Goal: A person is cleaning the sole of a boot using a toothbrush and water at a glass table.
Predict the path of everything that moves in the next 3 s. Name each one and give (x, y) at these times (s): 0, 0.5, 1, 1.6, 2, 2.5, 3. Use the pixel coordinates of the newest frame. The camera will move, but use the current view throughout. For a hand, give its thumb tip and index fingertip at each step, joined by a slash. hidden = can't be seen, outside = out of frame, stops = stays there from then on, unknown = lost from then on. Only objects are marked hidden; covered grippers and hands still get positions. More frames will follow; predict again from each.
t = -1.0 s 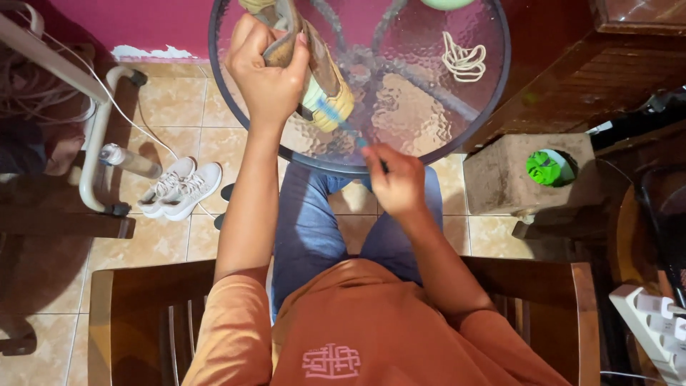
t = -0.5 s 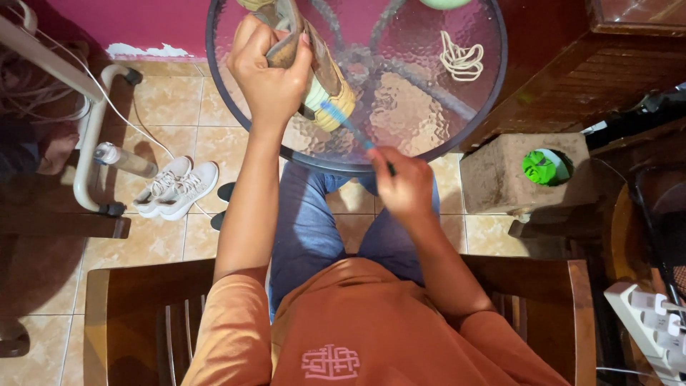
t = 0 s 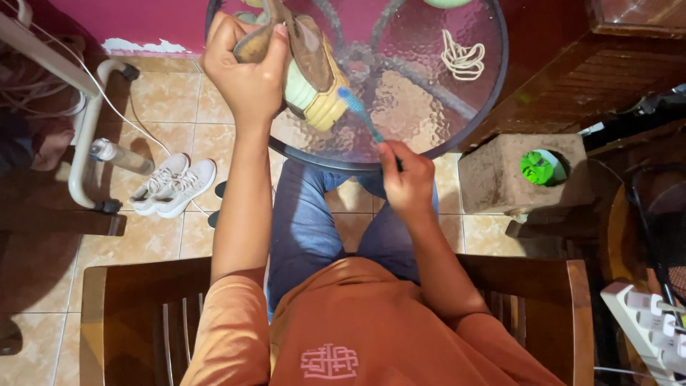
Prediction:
brown boot with yellow sole: (300, 64) (300, 64) (289, 64) (309, 68) (351, 70) (364, 62) (365, 59)
blue toothbrush: (370, 127) (357, 143) (359, 137) (367, 131) (426, 128) (460, 152) (460, 169)
left hand: (276, 24)/(255, 56) (271, 26)/(250, 59) (263, 34)/(238, 67) (287, 33)/(264, 61) (392, 31)/(388, 13) (340, 46)/outside (385, 98)/outside
right hand: (382, 148)/(380, 147) (372, 161)/(372, 161) (374, 156)/(372, 161) (381, 149)/(378, 149) (430, 154)/(417, 164) (458, 174)/(444, 180) (459, 187)/(445, 191)

